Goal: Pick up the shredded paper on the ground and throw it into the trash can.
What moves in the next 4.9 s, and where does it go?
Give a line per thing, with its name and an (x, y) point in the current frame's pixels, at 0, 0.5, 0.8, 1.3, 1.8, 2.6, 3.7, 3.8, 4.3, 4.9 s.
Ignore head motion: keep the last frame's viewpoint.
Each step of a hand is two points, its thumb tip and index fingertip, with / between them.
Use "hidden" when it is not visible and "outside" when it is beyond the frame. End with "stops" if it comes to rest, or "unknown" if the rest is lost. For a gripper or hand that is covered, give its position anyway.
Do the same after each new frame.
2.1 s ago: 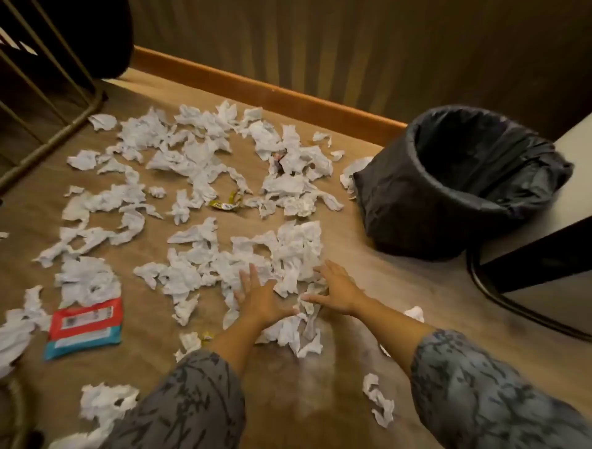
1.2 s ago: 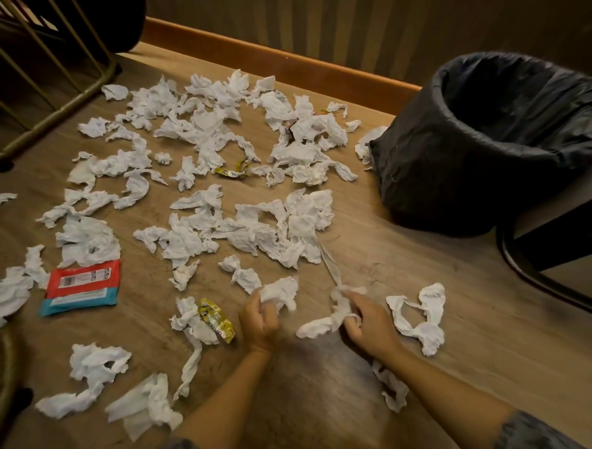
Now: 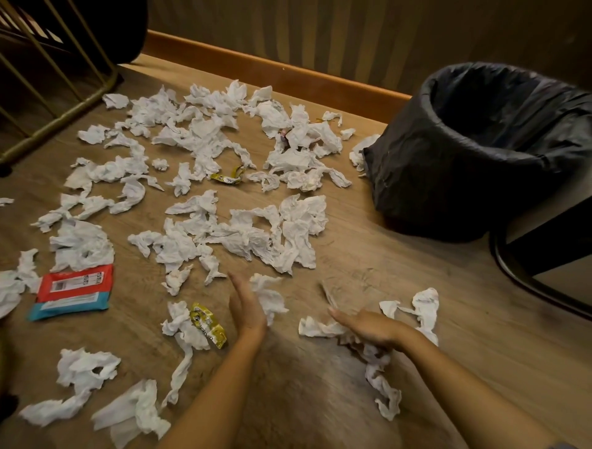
crumpled white paper scraps: (266, 296) (277, 339) (286, 350) (339, 213) (513, 79) hidden hidden hidden hidden hidden
crumpled white paper scraps: (331, 329) (319, 322) (317, 339) (419, 232) (584, 90) hidden hidden hidden hidden hidden
looped white paper strip: (419, 313) (419, 313) (419, 313) (419, 313) (419, 313) (419, 313) (363, 299) (330, 297) hidden hidden
small twisted white paper strip: (383, 389) (383, 389) (383, 389) (383, 389) (383, 389) (383, 389) (299, 333) (267, 324) hidden hidden
folded white tissue piece: (131, 412) (131, 412) (131, 412) (131, 412) (131, 412) (131, 412) (131, 412) (131, 412) (162, 407) (167, 396)
long twisted white paper strip: (182, 340) (182, 340) (182, 340) (182, 340) (182, 340) (182, 340) (182, 340) (182, 340) (182, 340) (172, 355)
left hand: (236, 267)/(263, 282) (273, 327)/(271, 319) (295, 340)/(287, 332) (363, 214)/(355, 202) (492, 93)/(510, 74) (413, 230)/(430, 218) (292, 331)/(300, 338) (262, 322)/(271, 327) (150, 387)/(135, 388) (156, 414)/(154, 390)
right hand: (329, 309)/(345, 339) (327, 328)/(322, 306) (329, 340)/(320, 334) (400, 209)/(411, 236) (579, 115)/outside (473, 240)/(463, 222) (361, 303)/(359, 293) (334, 301)/(321, 290) (210, 313)/(192, 310) (173, 375)/(172, 353)

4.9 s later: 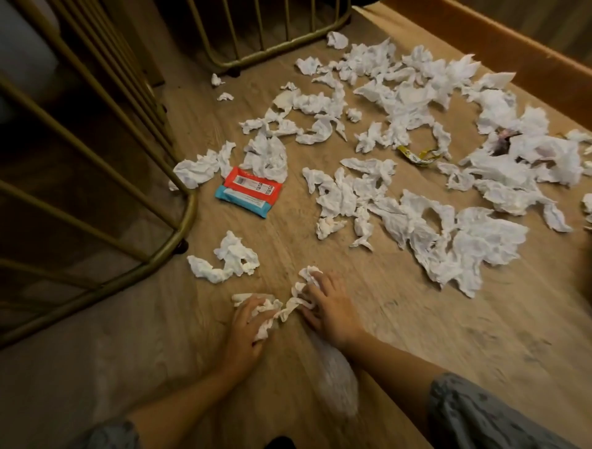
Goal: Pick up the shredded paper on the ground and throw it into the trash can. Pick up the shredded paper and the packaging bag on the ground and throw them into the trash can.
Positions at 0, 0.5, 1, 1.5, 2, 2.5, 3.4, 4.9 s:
folded white tissue piece: (262, 311) (289, 255) outside hidden outside hidden hidden hidden
long twisted white paper strip: (302, 289) (344, 254) outside outside outside hidden hidden hidden
bunch of white shredded paper: (338, 196) (338, 196) (338, 196) (338, 196) (338, 196) (338, 196) (338, 196) (317, 194)
bunch of white shredded paper: (412, 220) (412, 220) (412, 220) (412, 220) (412, 220) (412, 220) (412, 220) (395, 223)
left hand: (272, 327)/(277, 306) (277, 250)/(281, 238) (518, 157)/(498, 130) outside outside outside (311, 187)/(313, 183) (327, 191)/(322, 196)
right hand: (297, 306)/(301, 287) (351, 249)/(348, 252) (575, 160)/outside outside outside outside (334, 182)/(339, 183) (330, 225)/(339, 227)

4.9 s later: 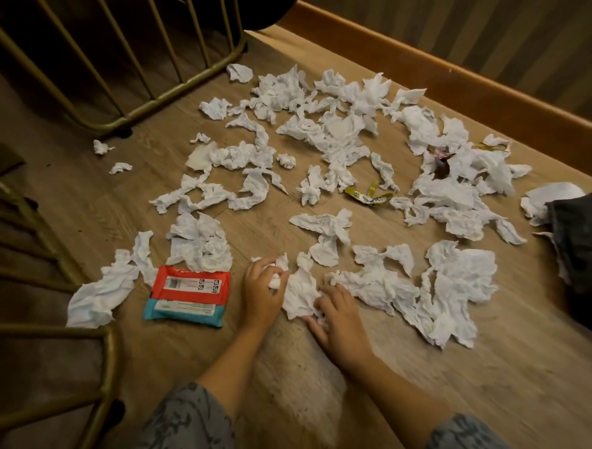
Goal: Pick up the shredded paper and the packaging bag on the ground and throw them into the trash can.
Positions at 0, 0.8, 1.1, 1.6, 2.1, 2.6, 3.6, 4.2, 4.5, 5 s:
bunch of white shredded paper: (276, 273) (301, 296) (293, 316) (291, 301) (297, 312) (351, 241) outside hidden hidden hidden
bunch of white shredded paper: (370, 280) (360, 291) (353, 304) (359, 303) (347, 334) (400, 269) outside hidden hidden hidden
large crumpled white tissue: (458, 289) (458, 289) (458, 289) (458, 289) (458, 289) (458, 289) (458, 289) (458, 289) (458, 289) (443, 297)
left hand: (288, 271)/(283, 275) (324, 298)/(312, 280) (299, 330)/(306, 307) (288, 309)/(297, 292) (314, 317)/(303, 307) (362, 248)/(366, 230) outside (578, 182)/(565, 170) (461, 256)/(453, 238) (415, 264)/(411, 268)
right hand: (305, 314)/(314, 309) (367, 306)/(365, 276) (333, 338)/(341, 317) (361, 319)/(361, 288) (338, 342)/(350, 335) (405, 283)/(403, 246) outside outside (497, 250)/(503, 227) (421, 305)/(436, 272)

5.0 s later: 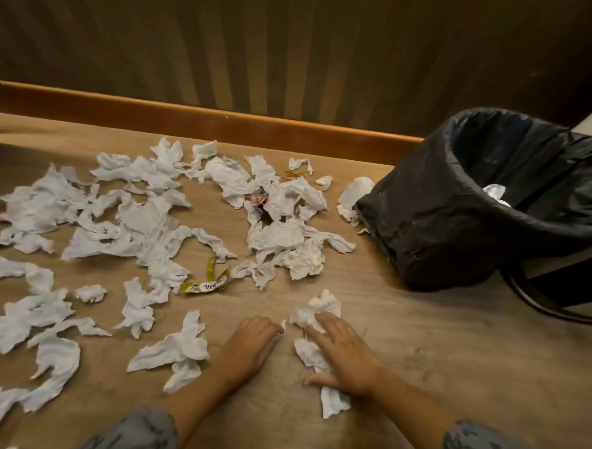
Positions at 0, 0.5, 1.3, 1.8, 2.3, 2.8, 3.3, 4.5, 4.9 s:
large crumpled white tissue: (319, 347) (291, 319) (255, 360) (304, 199) (479, 157) (545, 167) hidden hidden hidden
forked white paper scrap: (174, 350) (174, 350) (198, 358) (247, 200) (408, 147) (501, 172) hidden hidden hidden
yellow wrapper with paper scraps: (206, 282) (206, 282) (206, 282) (206, 282) (206, 282) (206, 282) (206, 282) (241, 267) (208, 228)
crumpled white paper wad: (291, 250) (291, 250) (291, 250) (291, 250) (291, 250) (291, 250) (291, 250) (326, 257) (319, 263)
left hand: (282, 334)/(282, 334) (240, 297)/(233, 317) (206, 351)/(204, 342) (270, 194)/(264, 184) (417, 108)/(421, 105) (526, 119)/(510, 106) (283, 199)/(283, 195) (248, 277)/(251, 259) (221, 240)/(215, 231)
right hand: (304, 377)/(304, 325) (275, 297)/(295, 313) (249, 372)/(249, 349) (295, 223)/(324, 205) (493, 122)/(482, 133) (585, 128)/(583, 145) (345, 210)/(339, 181) (326, 265)/(335, 259) (302, 270)/(315, 259)

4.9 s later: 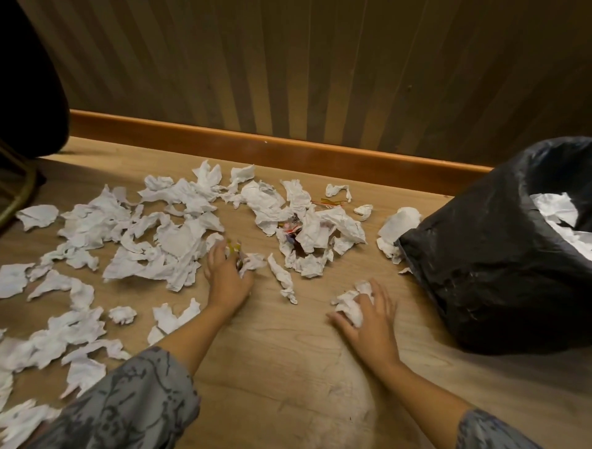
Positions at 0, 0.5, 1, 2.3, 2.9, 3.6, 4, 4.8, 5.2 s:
yellow wrapper with paper scraps: (238, 256) (271, 284) (296, 322) outside outside stops
crumpled white paper wad: (352, 304) (302, 282) (359, 312) outside hidden hidden hidden hidden hidden
left hand: (249, 270)/(244, 260) (277, 275)/(274, 289) (306, 322)/(293, 308) outside (565, 144)/(550, 147) (68, 366)/(69, 354) outside outside outside
right hand: (332, 312)/(349, 299) (305, 292)/(295, 256) (346, 310)/(358, 307) outside outside (93, 346)/(113, 347) outside outside outside

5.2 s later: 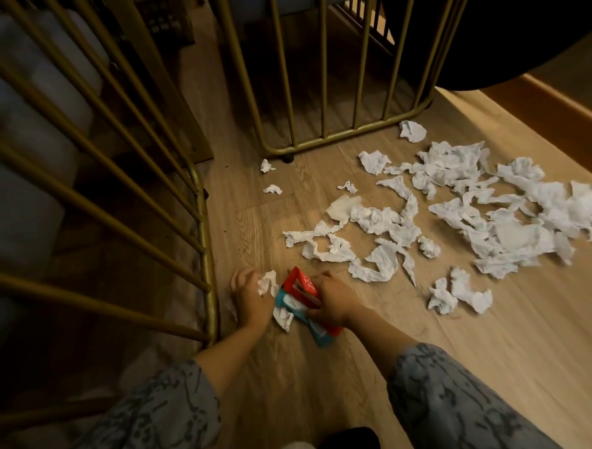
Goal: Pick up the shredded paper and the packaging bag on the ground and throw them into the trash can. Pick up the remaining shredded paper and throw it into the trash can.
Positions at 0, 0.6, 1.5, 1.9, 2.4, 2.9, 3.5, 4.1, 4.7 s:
red and blue packaging bag: (302, 304) (391, 288) hidden hidden hidden hidden hidden hidden hidden
long crumpled white tissue: (269, 287) (332, 260) outside hidden hidden hidden hidden hidden hidden
left hand: (268, 288)/(263, 276) (316, 273)/(329, 265) outside unknown
right hand: (303, 309)/(304, 279) (391, 293)/(407, 280) unknown

